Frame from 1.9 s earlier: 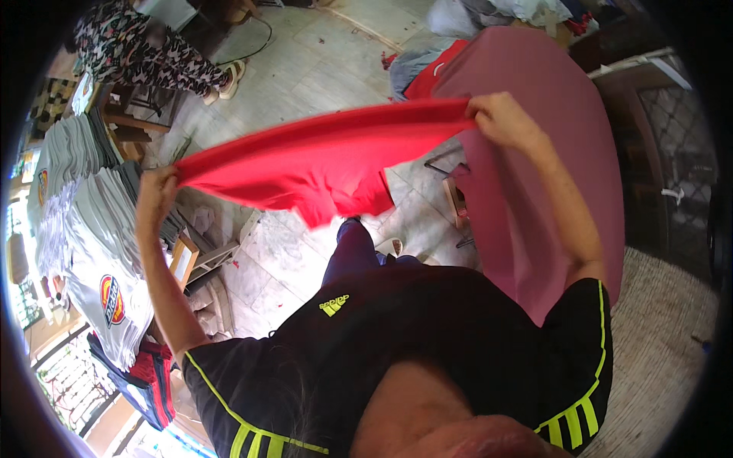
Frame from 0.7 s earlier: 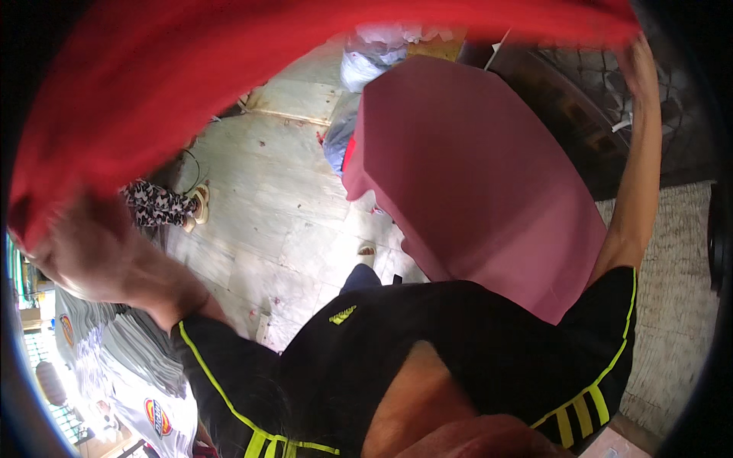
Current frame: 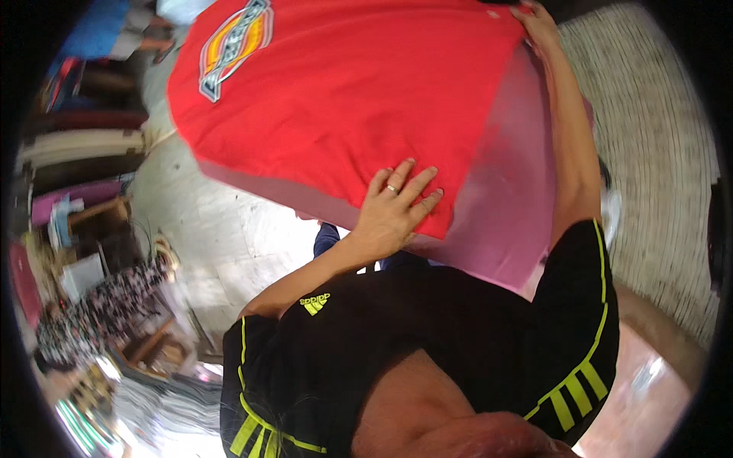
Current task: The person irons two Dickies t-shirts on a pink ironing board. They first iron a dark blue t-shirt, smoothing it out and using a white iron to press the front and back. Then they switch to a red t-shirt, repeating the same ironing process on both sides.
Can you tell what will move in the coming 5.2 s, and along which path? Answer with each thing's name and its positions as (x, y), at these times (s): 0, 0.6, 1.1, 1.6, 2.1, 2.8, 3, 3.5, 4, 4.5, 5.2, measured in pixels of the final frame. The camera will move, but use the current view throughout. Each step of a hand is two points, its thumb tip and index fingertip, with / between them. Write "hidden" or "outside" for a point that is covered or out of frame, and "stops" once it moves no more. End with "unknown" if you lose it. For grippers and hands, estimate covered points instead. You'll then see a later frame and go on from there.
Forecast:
red Dickies t-shirt: (344, 86) (377, 116) (366, 121) (378, 106) (387, 104) (418, 83) (418, 84) (405, 103) stops
left hand: (420, 226)/(440, 195) (501, 302)/(543, 277) (338, 213)/(326, 165) (302, 184)/(282, 180) (296, 189)/(281, 183) (186, 99)/(176, 110) (180, 104)/(174, 116) (330, 188)/(321, 134) (428, 74)/(430, 29) (494, 116)/(504, 66) (510, 307)/(541, 276)
right hand: (504, 2)/outside (585, 16)/(591, 1) (505, 152)/(531, 122) (528, 179)/(549, 160) (534, 250)/(551, 248) (348, 138)/(348, 106) (335, 156)/(346, 107) (332, 163)/(343, 116) (457, 66)/(492, 42) (506, 151)/(546, 134) (622, 234)/(616, 232)

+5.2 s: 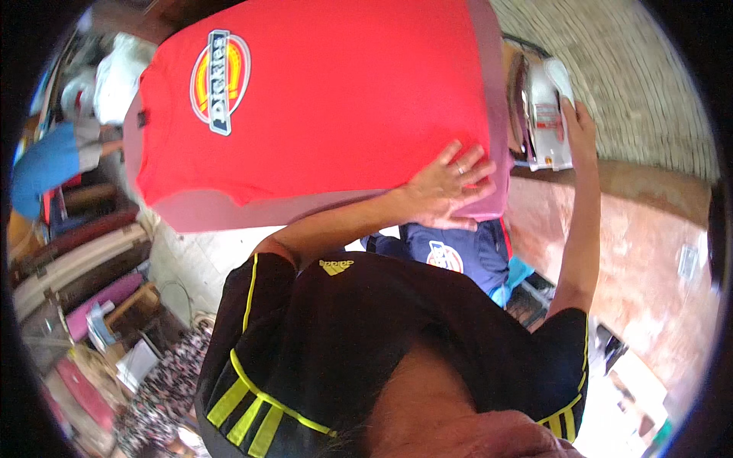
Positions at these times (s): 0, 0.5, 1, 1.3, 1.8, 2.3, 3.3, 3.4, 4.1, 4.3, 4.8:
white clothes iron: (547, 112) (440, 121) (305, 25) (324, 32) (473, 28) (322, 126) (487, 49) (440, 77) (414, 123) (377, 161) (282, 168)
left hand: (473, 218)/(490, 176) (292, 135)/(262, 103) (285, 146)/(258, 113) (285, 151)/(260, 117) (283, 148)/(258, 115) (264, 141)/(228, 120) (258, 155)/(225, 133) (260, 155)/(228, 131) (255, 146)/(222, 124) (234, 153)/(203, 138) (220, 160)/(193, 151)
right hand: (562, 100)/(560, 103) (454, 108)/(459, 104) outside (314, 7)/(344, 1) outside/(496, 12) (305, 108)/(330, 91) (477, 9)/(496, 13) (455, 51)/(473, 46) (422, 104)/(438, 93) (379, 157)/(381, 134) (262, 168)/(277, 146)

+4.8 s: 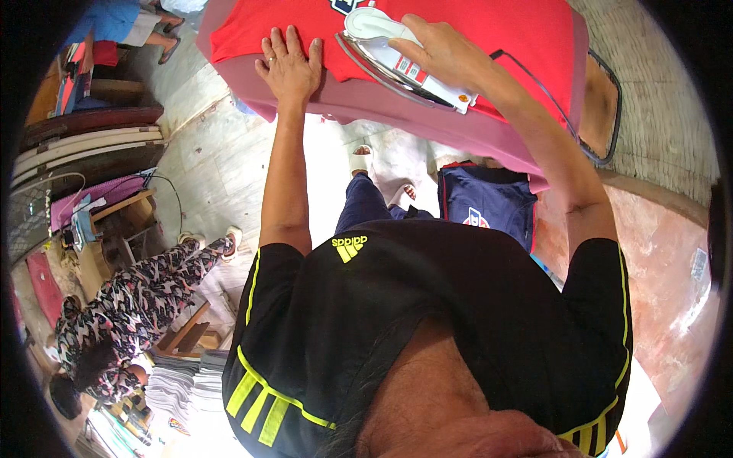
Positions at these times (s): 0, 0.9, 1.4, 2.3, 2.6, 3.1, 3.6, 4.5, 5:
white clothes iron: (403, 60) (285, 45) (215, 47) (404, 66) (421, 28) outside (586, 54) (571, 114) (479, 67)
left hand: (319, 42)/(290, 27) (230, 35)/(226, 47) (202, 62)/(210, 66) (289, 33)/(261, 24) (300, 34)/(274, 19) (436, 49)/(429, 10) (434, 61)/(435, 18) (435, 98)/(437, 61) (396, 89)/(382, 51)
right hand: (394, 45)/(408, 39) (296, 39)/(318, 35) (224, 43)/(240, 32) (408, 54)/(425, 56) (425, 13)/(432, 22) outside (605, 41)/(617, 56) (590, 93)/(607, 90) (475, 60)/(488, 58)

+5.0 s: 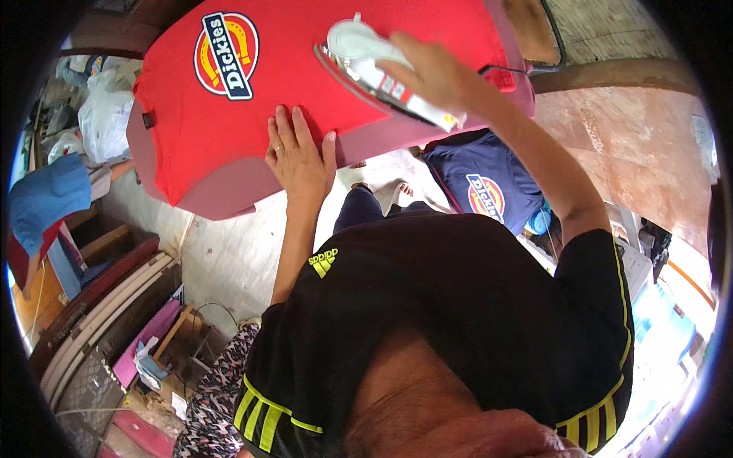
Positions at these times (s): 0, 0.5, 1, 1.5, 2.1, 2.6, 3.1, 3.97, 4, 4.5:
red Dickies t-shirt: (304, 63) (304, 63) (304, 63) (304, 63) (304, 63) (304, 63) (308, 43) (311, 96) (313, 96) (334, 78)
white clothes iron: (387, 74) (491, 55) (546, 37) (542, 21) stops
left hand: (332, 134)/(296, 108) (425, 106)/(423, 77) (479, 55)/(491, 48) (485, 47)/(489, 43) (387, 65)/(383, 45) (249, 168)/(242, 148) (195, 174)/(197, 147) (190, 222)/(188, 208) (193, 225)/(191, 212) (233, 174)/(216, 159)
right hand: (380, 66)/(391, 51) (502, 48)/(507, 28) (549, 14)/(554, 14) (523, 13)/outside (478, 78)/(469, 62) (514, 92)/(509, 58) (515, 70)/(500, 52) (544, 120)/(532, 105) (543, 127)/(532, 112) (504, 99)/(499, 81)

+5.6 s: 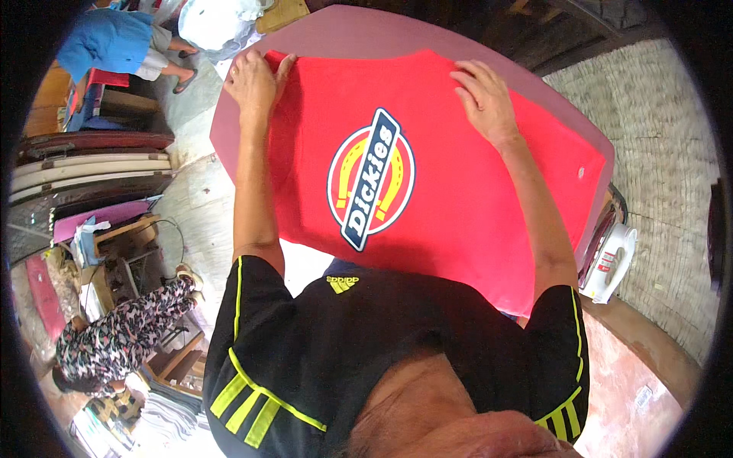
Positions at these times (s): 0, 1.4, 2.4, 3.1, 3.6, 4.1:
white clothes iron: (608, 261) (608, 261) (533, 301) (586, 189) (585, 192) (587, 153)
left hand: (294, 57)/(264, 54) (552, 195)/(571, 169) (580, 181)/(592, 153) (555, 131)/(558, 115) (540, 112)/(537, 104) (434, 67)/(427, 46)
right hand: (455, 89)/(452, 71) (599, 198)/(620, 192) (553, 302)/(560, 303) (617, 159)/(621, 169) (609, 163)/(614, 164) (598, 152)/(605, 141)

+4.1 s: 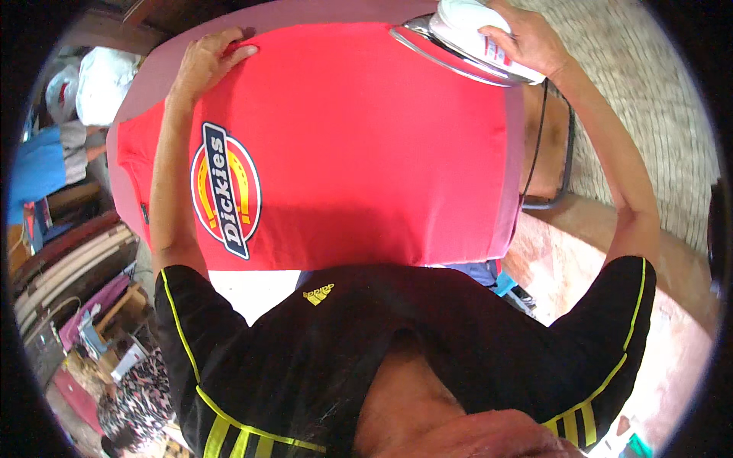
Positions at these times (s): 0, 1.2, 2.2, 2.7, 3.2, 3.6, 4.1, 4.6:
white clothes iron: (475, 44) (350, 87) (335, 183) (340, 210) (392, 169) (432, 129) (488, 123) (466, 115)
left hand: (256, 48)/(247, 33) (226, 46)/(223, 44) (198, 100)/(166, 94) (240, 133)/(209, 110) (236, 128)/(207, 104) (271, 122)/(243, 87) (316, 126)/(293, 81) (304, 124)/(270, 82)
right hand: (483, 35)/(490, 19) (319, 57)/(348, 44) (324, 170)/(355, 152) (328, 210)/(356, 190) (390, 169)/(415, 143) (434, 111)/(461, 101) (500, 106)/(524, 97) (478, 79)/(500, 76)

